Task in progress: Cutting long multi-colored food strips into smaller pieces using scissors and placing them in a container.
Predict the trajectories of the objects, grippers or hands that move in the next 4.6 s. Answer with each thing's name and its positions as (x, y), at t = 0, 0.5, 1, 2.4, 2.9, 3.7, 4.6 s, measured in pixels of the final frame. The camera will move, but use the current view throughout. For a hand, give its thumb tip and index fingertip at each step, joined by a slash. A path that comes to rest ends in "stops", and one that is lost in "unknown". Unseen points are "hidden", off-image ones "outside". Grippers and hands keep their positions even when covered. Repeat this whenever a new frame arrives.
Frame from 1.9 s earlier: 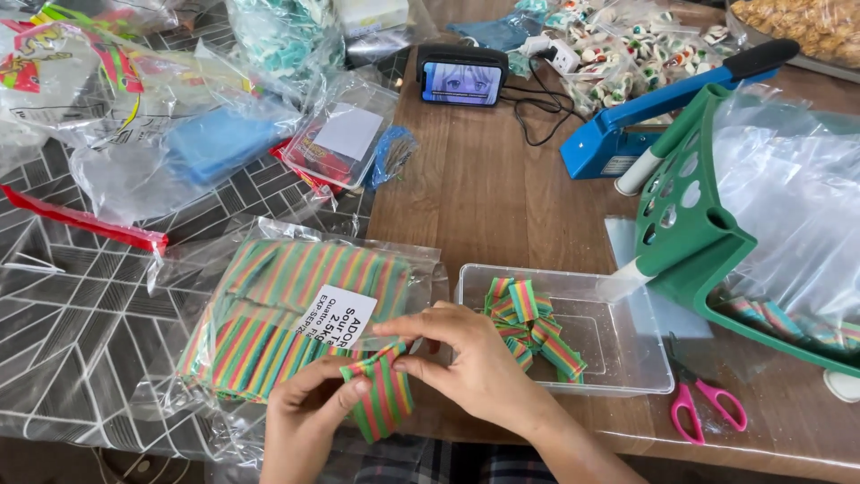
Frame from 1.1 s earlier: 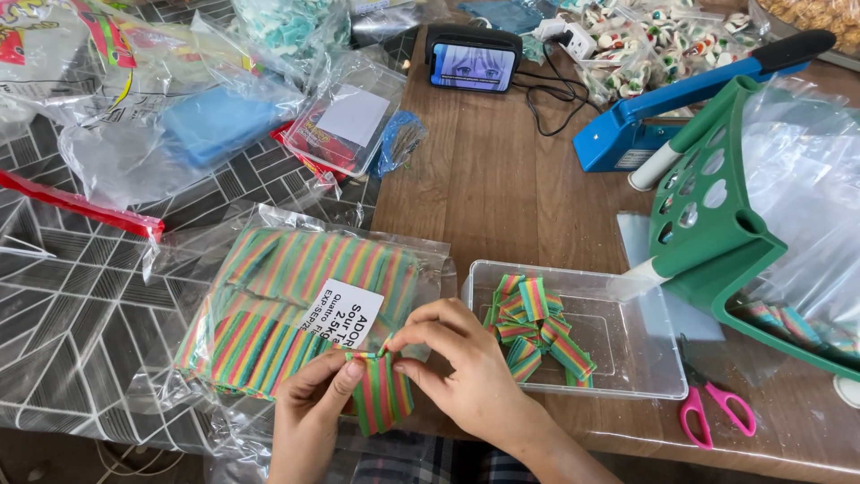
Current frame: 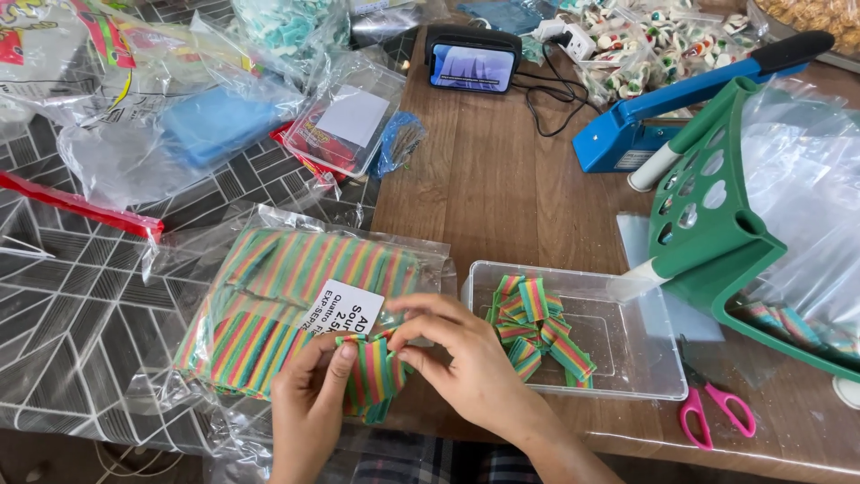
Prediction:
folded rainbow candy strip: (380, 372) (461, 320) (461, 384) (468, 386) (466, 399) (514, 411) (525, 408)
folded rainbow candy strip: (360, 374) (305, 339) (315, 344) stops
left hand: (348, 349)/(355, 346) (283, 335)/(265, 341) (451, 382)/(445, 379) (458, 400)/(452, 387) (427, 361)/(430, 374) (506, 391)/(505, 393) (513, 410)/(502, 406)
right hand: (398, 350)/(397, 349) (493, 314)/(491, 308) (474, 364)/(470, 362) (483, 394)/(477, 386) (515, 410)/(514, 415) (550, 406)/(542, 403) (549, 401)/(547, 402)

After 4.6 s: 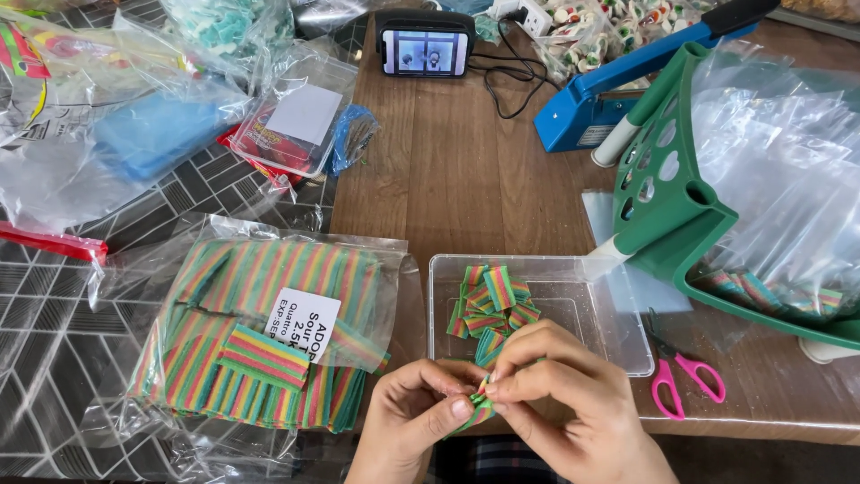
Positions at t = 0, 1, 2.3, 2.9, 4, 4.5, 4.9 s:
folded rainbow candy strip: (478, 403) (488, 398) (516, 368) (494, 377) (478, 390) (476, 395) (474, 406)
left hand: (471, 404)/(461, 401) (469, 403)/(473, 392) (498, 391)/(483, 383) (477, 369)/(476, 361) (457, 383)/(458, 355) (454, 383)/(462, 389) (462, 401)/(454, 389)
right hand: (496, 396)/(494, 397) (501, 378)/(494, 370) (544, 365)/(537, 354) (495, 410)/(502, 405) (463, 435)/(495, 365) (461, 427)/(503, 420) (457, 440)/(487, 445)

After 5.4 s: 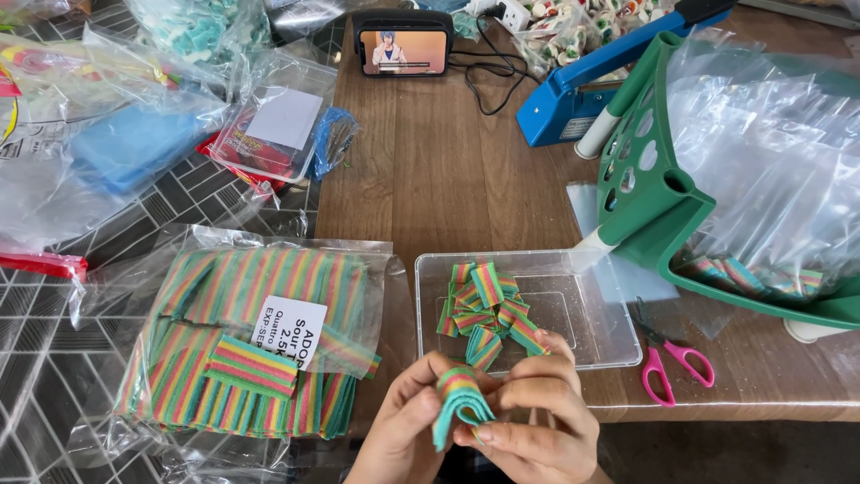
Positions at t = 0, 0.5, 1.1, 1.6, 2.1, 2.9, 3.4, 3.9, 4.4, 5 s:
folded rainbow candy strip: (461, 401) (477, 380) (501, 369) (494, 366) (494, 367) (482, 381) (498, 354) (492, 334) (500, 350) (489, 298)
left hand: (434, 394)/(451, 392) (460, 384)/(460, 379) (482, 380)/(487, 361) (482, 376)/(476, 362) (482, 385)/(472, 375) (479, 380)/(473, 375) (502, 387)/(471, 338) (527, 379)/(479, 288) (483, 369)/(478, 352) (490, 318)/(498, 295)
right hand: (459, 429)/(482, 433) (496, 399)/(506, 390) (522, 366)/(515, 357) (501, 372)/(511, 354) (492, 381)/(496, 345) (501, 361)/(487, 345) (533, 334)/(535, 333) (519, 317)/(517, 308) (519, 316)/(511, 310) (677, 323)/(679, 288)

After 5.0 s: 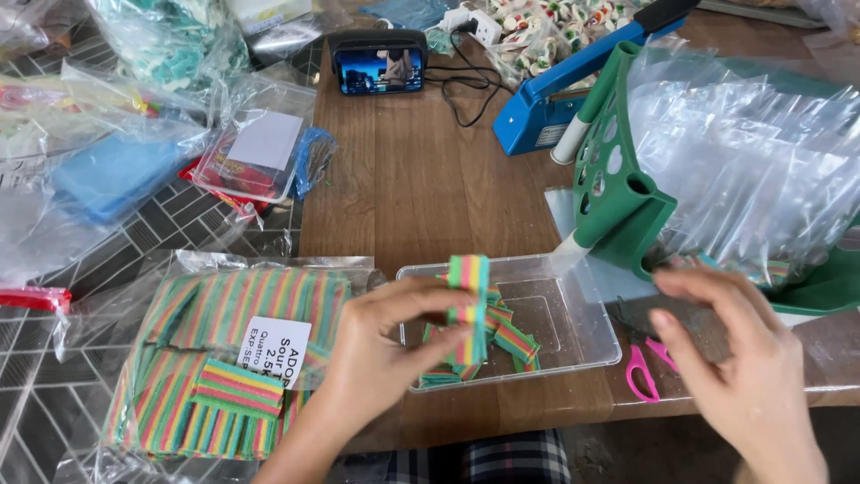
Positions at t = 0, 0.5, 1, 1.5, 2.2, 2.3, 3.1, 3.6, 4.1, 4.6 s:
pink-handled scissors: (642, 352) (642, 352) (750, 353) (622, 378) (605, 365) (603, 362) (590, 359) (586, 364) stops
folded rainbow candy strip: (468, 308) (465, 296) (484, 309) (519, 345) (522, 340) (523, 338) (527, 334) (531, 338) stops
left hand: (470, 327)/(476, 304) (463, 321)/(469, 280) (479, 329)/(495, 285) (505, 363)/(536, 326) (507, 362)/(538, 326) (508, 360)/(536, 323) (513, 354)/(546, 317) (520, 358)/(548, 319) stops
right hand: (654, 322)/(654, 288) (666, 390)/(675, 363) (708, 395)/(748, 364) (567, 453)/(592, 403) (563, 450)/(597, 391) (563, 447)/(596, 389) (574, 437)/(598, 387) (576, 443)/(597, 388) (578, 431)/(606, 385) (570, 398)/(641, 386)

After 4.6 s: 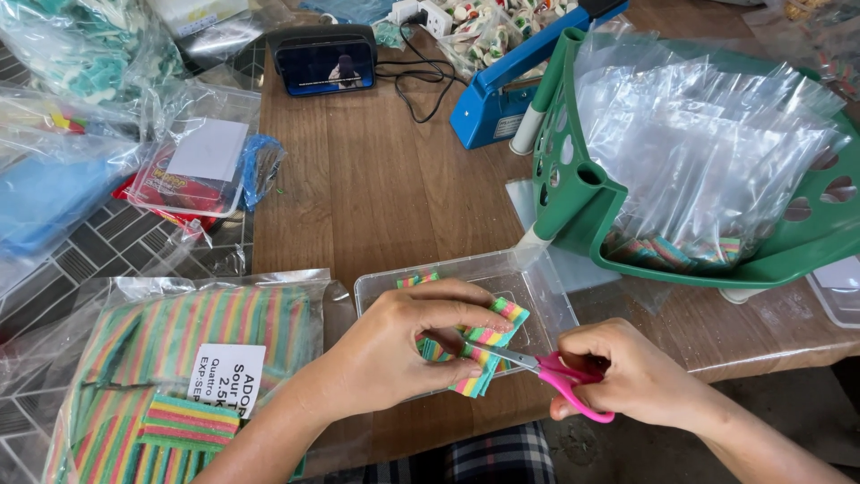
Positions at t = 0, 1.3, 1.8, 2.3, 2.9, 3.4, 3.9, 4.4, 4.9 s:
pink-handled scissors: (546, 367) (613, 353) stops
folded rainbow candy strip: (489, 347) (438, 325) stops
folded rainbow candy strip: (189, 423) (189, 423) (184, 436) (198, 433) (198, 423) (252, 413) (329, 414) (350, 478) (394, 453)
left hand: (478, 361)/(509, 327) (225, 480)/(236, 448) (199, 461)/(208, 419) (217, 446)/(224, 408) (225, 420)/(226, 404) outside/(126, 476) (274, 411)/(273, 387) (297, 380)/(292, 375) (398, 421)/(399, 412)
right hand: (538, 395)/(606, 376) (647, 352)/(657, 326) (325, 432)/(318, 437) (271, 417)/(259, 417) (226, 426)/(233, 397) (321, 338)/(322, 327) (367, 372)/(363, 372) (458, 449)/(455, 458) (411, 420)/(411, 415)

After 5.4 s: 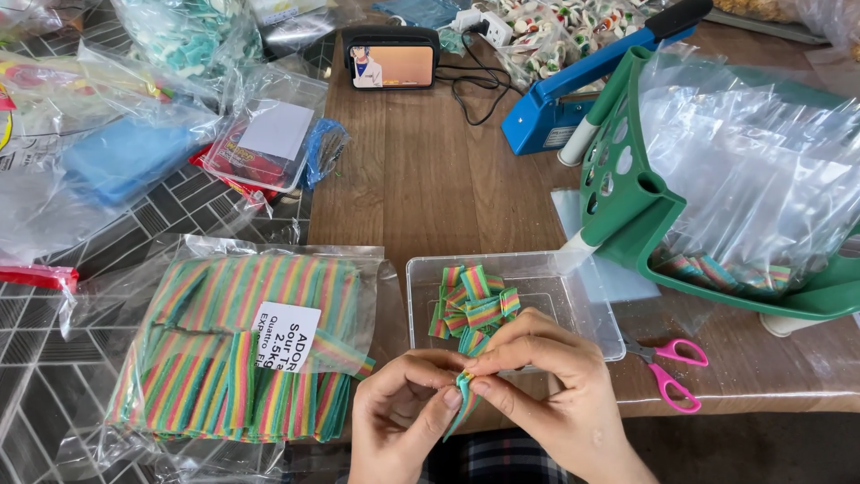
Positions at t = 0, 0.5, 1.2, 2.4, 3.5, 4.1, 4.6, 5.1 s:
pink-handled scissors: (656, 359) (656, 359) (656, 359) (656, 359) (558, 440) (557, 425) (669, 422) (686, 412)
folded rainbow candy strip: (461, 397) (469, 392) (480, 364) (496, 373) (499, 339) (518, 374) (505, 332) (484, 341)
left hand: (457, 392)/(458, 391) (459, 390)/(463, 388) (471, 392)/(448, 375) (477, 396)/(470, 375) (472, 346)/(481, 336) (492, 376)/(496, 367) (487, 338)/(489, 328) (307, 318)/(306, 297)
right hand: (468, 380)/(472, 373) (475, 376)/(468, 363) (496, 385)/(506, 376) (606, 416)/(583, 410) (528, 456)/(527, 469) (586, 455)/(530, 466) (686, 472)/(637, 474) (664, 447)/(654, 410)

